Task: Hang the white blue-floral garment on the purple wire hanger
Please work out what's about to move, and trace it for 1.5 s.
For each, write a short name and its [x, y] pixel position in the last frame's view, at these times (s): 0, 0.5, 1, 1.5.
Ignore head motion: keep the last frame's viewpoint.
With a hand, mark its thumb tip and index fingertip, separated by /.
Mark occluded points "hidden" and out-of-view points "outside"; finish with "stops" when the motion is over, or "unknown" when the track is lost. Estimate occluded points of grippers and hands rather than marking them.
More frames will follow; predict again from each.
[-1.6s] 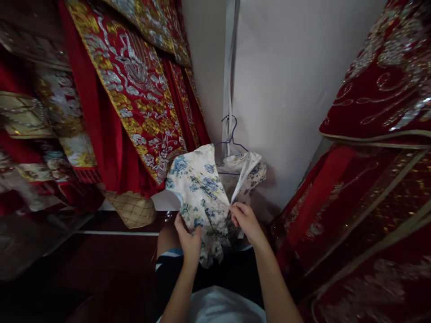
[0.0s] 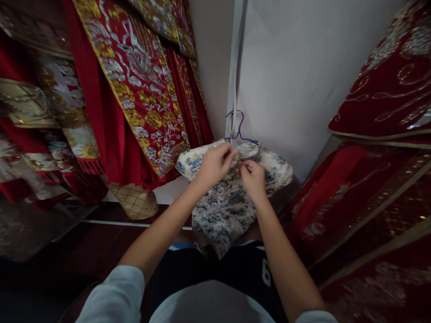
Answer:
white blue-floral garment: [228, 196] [223, 199] [229, 235] [241, 223]
left hand: [237, 152]/[236, 156] [184, 176]/[184, 190] [232, 193]/[233, 197] unknown
right hand: [239, 164]/[238, 170] [236, 200]/[234, 206] [233, 216]/[231, 206] [252, 188]/[252, 182]

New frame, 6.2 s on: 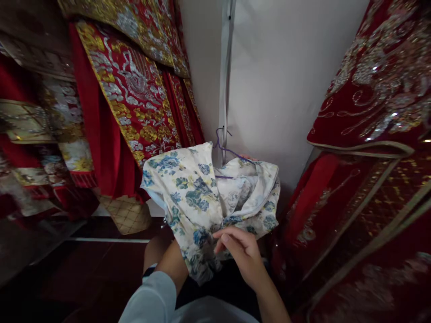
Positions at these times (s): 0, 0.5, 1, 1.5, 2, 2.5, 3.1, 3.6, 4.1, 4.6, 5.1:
white blue-floral garment: [209, 205] [209, 206] [209, 207] [210, 203] [212, 199] [214, 194] [217, 203] [213, 204] [238, 216] [213, 253] [229, 229]
right hand: [224, 234]/[214, 238] [221, 235]/[212, 239] [230, 217]/[230, 221] [229, 216]/[229, 228] [220, 214]/[219, 224] [225, 154]/[223, 162] [225, 169]/[223, 177] [223, 203]/[223, 212] [263, 214]/[262, 218] [211, 238]/[204, 238] [247, 187]/[253, 189]

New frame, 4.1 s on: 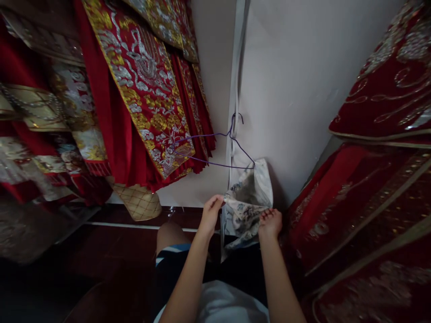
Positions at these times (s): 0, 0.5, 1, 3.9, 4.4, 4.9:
white blue-floral garment: [248, 208] [224, 242] [239, 220] [202, 227] [190, 237] [232, 186]
left hand: [224, 198]/[226, 202] [223, 199]/[224, 203] [200, 223]/[197, 226] unknown
right hand: [273, 207]/[271, 211] [222, 228]/[214, 228] [259, 180]/[264, 181] [228, 253]/[208, 231] [262, 187]/[257, 190] [298, 163]/[293, 163]

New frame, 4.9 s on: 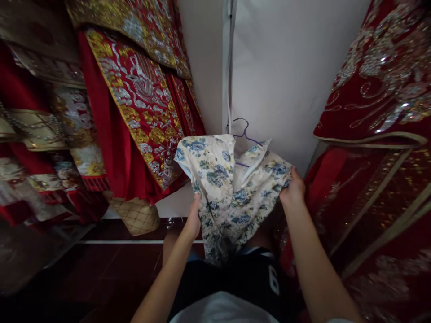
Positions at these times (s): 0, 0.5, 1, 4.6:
white blue-floral garment: [230, 193] [230, 203] [218, 200] [214, 208]
right hand: [290, 167]/[286, 167] [287, 191]/[285, 188] [233, 211]/[232, 220] [240, 170]/[240, 172]

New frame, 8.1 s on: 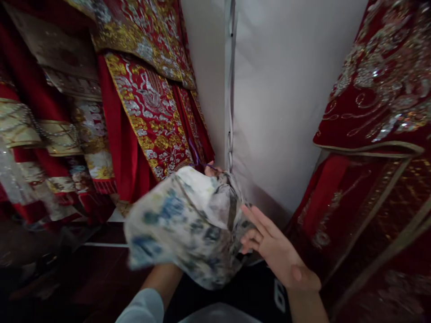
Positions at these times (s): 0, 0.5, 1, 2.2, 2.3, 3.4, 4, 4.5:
white blue-floral garment: hidden hidden [219, 213] [226, 206] [228, 206] [225, 204] [223, 208] [236, 211]
right hand: [299, 281]/[252, 215] [282, 255]/[251, 238] [239, 226]/[240, 237] [239, 194]/[238, 200] [237, 183]/[236, 188] [224, 192]/[226, 198] [228, 211]/[229, 217] [257, 213]/[255, 218]

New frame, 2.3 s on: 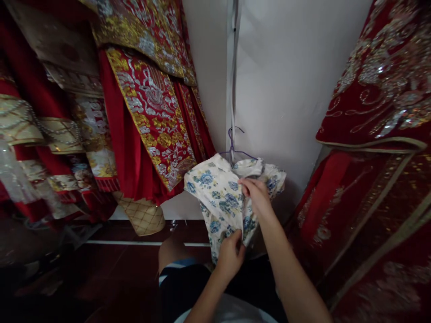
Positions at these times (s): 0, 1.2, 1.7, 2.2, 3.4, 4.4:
white blue-floral garment: [230, 202] [227, 200] [226, 204] [238, 207] [238, 239] [226, 211]
left hand: [240, 245]/[244, 243] [179, 166]/[182, 168] [183, 175]/[192, 174] [223, 202]/[223, 206] [224, 235]/[222, 238] [216, 172]/[212, 177]
right hand: [240, 179]/[239, 184] [227, 188]/[229, 194] [231, 207]/[232, 213] [259, 209]/[257, 213] [249, 220]/[251, 219] [245, 180]/[244, 185]

